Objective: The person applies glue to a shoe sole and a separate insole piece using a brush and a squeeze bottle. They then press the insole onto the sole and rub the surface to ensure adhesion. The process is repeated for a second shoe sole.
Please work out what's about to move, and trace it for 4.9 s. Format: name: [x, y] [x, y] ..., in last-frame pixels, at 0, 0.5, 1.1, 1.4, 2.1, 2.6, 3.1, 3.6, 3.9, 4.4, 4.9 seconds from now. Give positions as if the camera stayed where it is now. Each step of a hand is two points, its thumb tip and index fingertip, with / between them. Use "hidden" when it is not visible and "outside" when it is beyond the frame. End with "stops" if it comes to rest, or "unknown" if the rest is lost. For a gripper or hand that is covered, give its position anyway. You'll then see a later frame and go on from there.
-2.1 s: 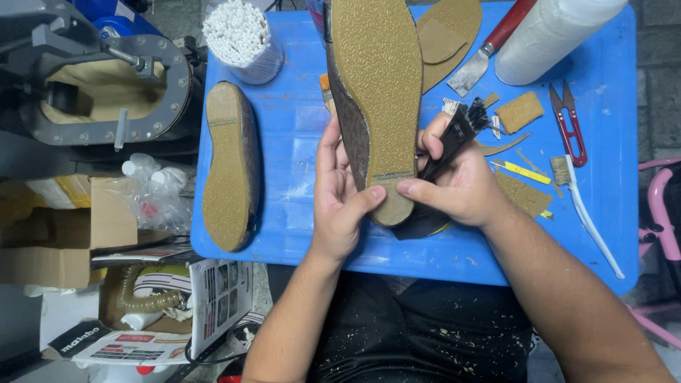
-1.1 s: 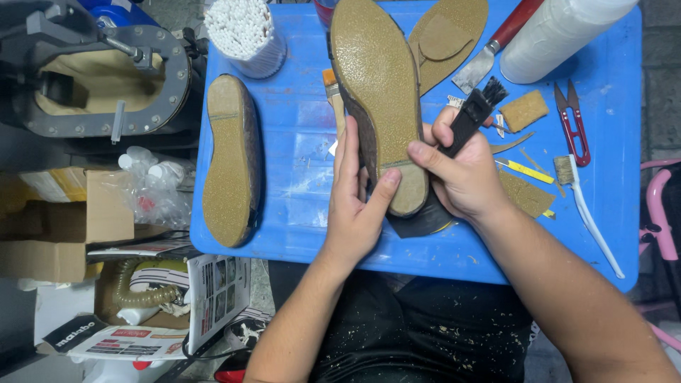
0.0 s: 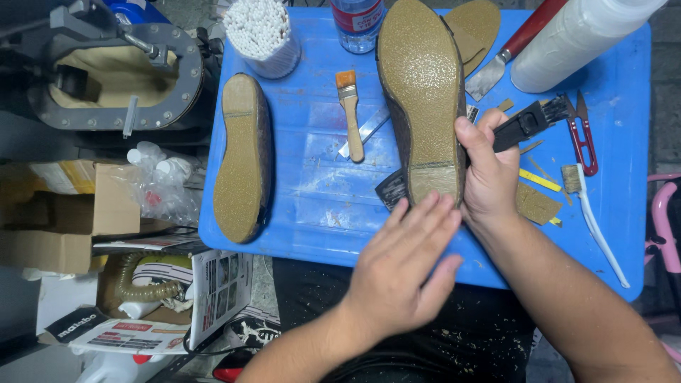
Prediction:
brown flat shoe with tan sole: [425, 106] [419, 107] [356, 144] [330, 136] [339, 136] stops
brown flat shoe with tan sole: [243, 157] [243, 157] [244, 144] [259, 143] [419, 142] [470, 110] [484, 113] [486, 127] [480, 123] [476, 131] [471, 129]
black glue brush: [521, 126] [525, 127] [451, 119] [422, 107] [484, 98] [521, 107] [538, 111] [552, 108] [542, 108] [541, 108] [533, 110]
left hand: [464, 259]/[446, 194] [505, 240]/[459, 153] [284, 157]/[202, 126] [282, 169]/[217, 123] [437, 193]/[495, 185] [513, 176]/[441, 71] [531, 229]/[452, 123] [427, 280]/[447, 258] [492, 241]/[458, 154] [461, 290]/[457, 274] [469, 268]/[473, 257]
right hand: [463, 125]/[480, 146] [464, 122]/[489, 143] [406, 135]/[427, 148] [385, 135]/[403, 131] [512, 125]/[441, 102] [506, 129]/[441, 86] [524, 115]/[454, 92] [539, 117]/[451, 93] [526, 114]/[451, 93] [534, 123]/[446, 101] [527, 134]/[437, 112]

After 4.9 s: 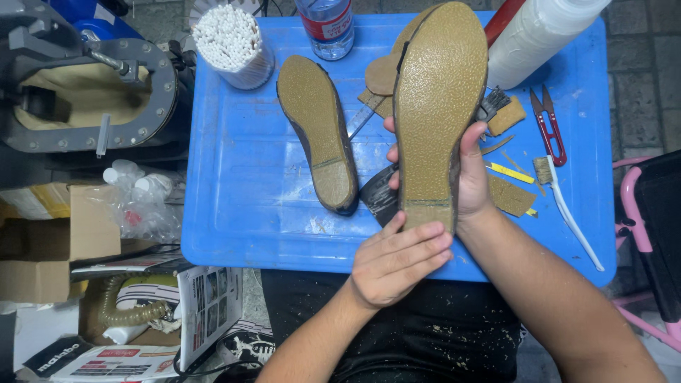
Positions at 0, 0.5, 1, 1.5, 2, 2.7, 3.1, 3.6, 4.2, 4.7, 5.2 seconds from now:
brown flat shoe with tan sole: [317, 133] [317, 133] [317, 133] [317, 133] [317, 133] [317, 133] [317, 133] [317, 133] [317, 133] [320, 123] [333, 118]
brown flat shoe with tan sole: [437, 126] [438, 122] [438, 119] [451, 114] [444, 119] [411, 134] [218, 155] [232, 163] [225, 149] stops
black glue brush: [492, 105] [489, 100] [489, 100] [503, 101] [494, 93] [461, 115] [465, 111] [468, 108] [481, 107] [511, 112] [506, 75]
white squeeze bottle of glue: [541, 37] [541, 37] [541, 37] [541, 37] [541, 37] [541, 37] [541, 37] [541, 37] [541, 37] [541, 37] [533, 20]
left hand: [444, 258]/[447, 246] [446, 245]/[404, 186] [441, 284]/[459, 275] [455, 252]/[442, 200] [446, 244]/[427, 189] [429, 235]/[368, 158] [248, 199]/[190, 151] [255, 195]/[204, 153] [285, 154]/[246, 125] [344, 140]/[274, 110] [356, 150]/[345, 102]
right hand: [488, 127]/[406, 111] [480, 139]/[401, 112] [484, 115]/[407, 97] [499, 110]/[419, 95] [494, 104]/[415, 92] [460, 151]/[391, 125] [448, 114]/[440, 138] [439, 116]/[442, 120] [462, 105]/[453, 115] [567, 72]/[502, 71] [581, 62]/[480, 25]

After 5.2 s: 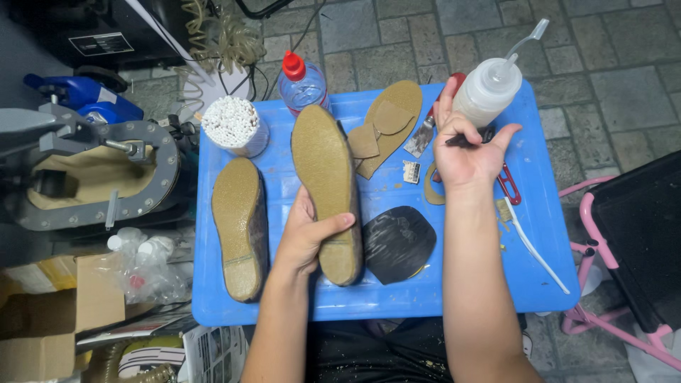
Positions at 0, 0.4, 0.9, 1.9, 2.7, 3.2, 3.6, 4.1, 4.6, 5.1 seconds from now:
black glue brush: [468, 138] [489, 167] [489, 215] [468, 211] [491, 226] [473, 230] [475, 228] [489, 228] [439, 213] [434, 206]
white squeeze bottle of glue: [482, 97] [486, 129] [457, 177] [433, 177] [456, 189] [439, 193] [439, 188] [451, 190] [431, 179] [418, 179]
left hand: [349, 216]/[336, 174] [342, 185]/[335, 168] [319, 184]/[318, 173] [318, 185]/[316, 173] [313, 184]/[312, 172] [313, 185]/[312, 172] [311, 186]/[312, 173] stops
right hand: [526, 126]/[441, 101] [516, 137]/[452, 129] [442, 211]/[444, 150] [411, 206]/[414, 162] [434, 217]/[438, 173] [417, 221]/[421, 173] [417, 215]/[425, 170] [435, 217]/[440, 169] [464, 173]/[414, 171] [467, 165]/[403, 169]

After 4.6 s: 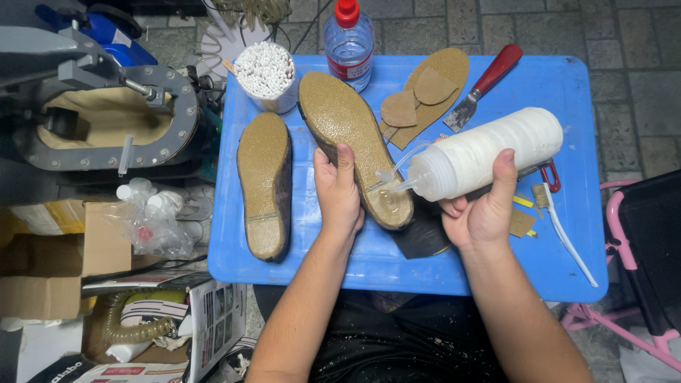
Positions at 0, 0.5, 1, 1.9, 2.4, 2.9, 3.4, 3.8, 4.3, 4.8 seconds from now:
black glue brush: [481, 193] [476, 185] [512, 174] [524, 223] [505, 187] [540, 109] [517, 146] [481, 182] [479, 164] [493, 173]
white squeeze bottle of glue: [487, 153] [471, 152] [512, 133] [513, 176] [503, 147] [570, 63] [557, 75] stops
left hand: [342, 146]/[343, 135] [341, 145]/[344, 137] [343, 144]/[343, 137] [345, 146]/[339, 136] [345, 145]/[340, 135] [350, 147]/[345, 136] [353, 148]/[345, 135] [356, 148]/[342, 136] [362, 150]/[343, 137] [363, 151]/[344, 139]
right hand: [519, 152]/[457, 145] [521, 144]/[447, 142] [586, 124]/[486, 115] [470, 198]/[490, 149] [569, 146]/[487, 134] [594, 63]/[539, 53] [609, 92]/[528, 104] [467, 202]/[469, 177] [496, 179]/[486, 169] [549, 160]/[514, 168]

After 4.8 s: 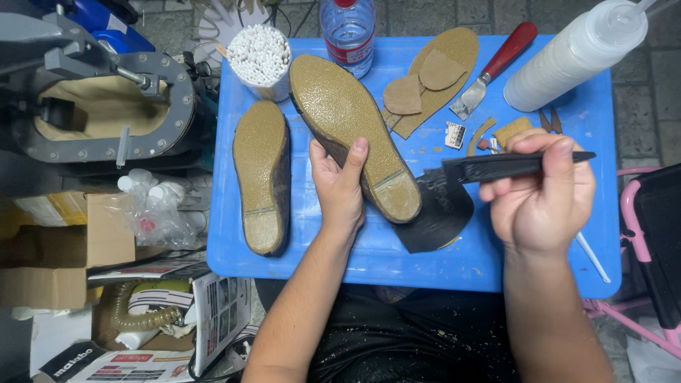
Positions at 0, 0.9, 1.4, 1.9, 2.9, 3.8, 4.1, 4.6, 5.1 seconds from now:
brown flat shoe with tan sole: [354, 138] [353, 135] [350, 135] [344, 133] [336, 136] [345, 165] [351, 175] [389, 180] [402, 198]
black glue brush: [500, 166] [458, 173] [477, 166] [465, 166] [490, 159] [515, 162] [499, 175] [456, 213] [462, 204]
left hand: [362, 142]/[342, 129] [362, 144]/[342, 128] [357, 143]/[337, 128] [354, 142]/[333, 125] [349, 146]/[328, 130] [358, 167]/[342, 151] [366, 179]/[350, 163] [402, 215]/[389, 186] [394, 192]/[389, 152]
right hand: [561, 152]/[523, 161] [488, 150]/[479, 152] [512, 146]/[496, 153] [501, 145]/[488, 150] [512, 144]/[516, 146] [542, 156]/[547, 160] [532, 149]/[517, 159] [455, 160]/[447, 181] [450, 155]/[438, 171]

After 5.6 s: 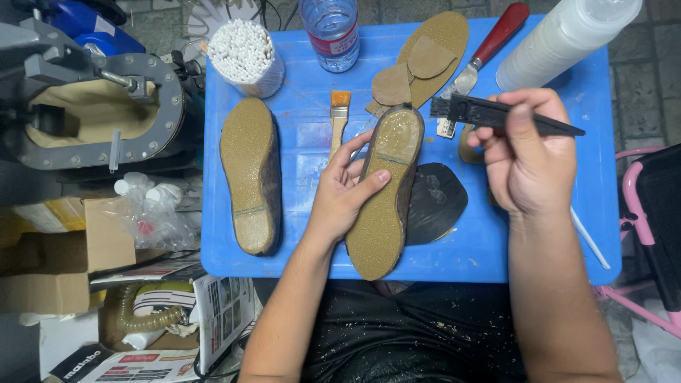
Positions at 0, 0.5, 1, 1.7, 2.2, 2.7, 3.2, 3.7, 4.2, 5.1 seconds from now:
brown flat shoe with tan sole: [385, 193] [385, 194] [386, 194] [386, 193] [385, 194] [384, 194] [376, 190] [379, 200] [379, 205] [366, 214]
black glue brush: [500, 115] [475, 110] [490, 109] [468, 137] [473, 149] [461, 149] [471, 146] [435, 166] [433, 160] [454, 130]
left hand: [387, 176]/[376, 133] [388, 176]/[378, 135] [387, 175]/[377, 135] [382, 172]/[369, 137] [380, 170]/[366, 137] [379, 169]/[366, 138] [377, 164]/[369, 129] [382, 165]/[375, 139] [384, 169]/[379, 143] [380, 178]/[387, 159]
right hand: [519, 107]/[509, 100] [471, 99]/[471, 96] [483, 98]/[488, 95] [464, 127]/[475, 122] [458, 141]/[468, 137] [451, 144]/[459, 136] [450, 148]/[466, 133] [415, 165]/[421, 151] [415, 164]/[422, 148] [440, 141]/[447, 119]

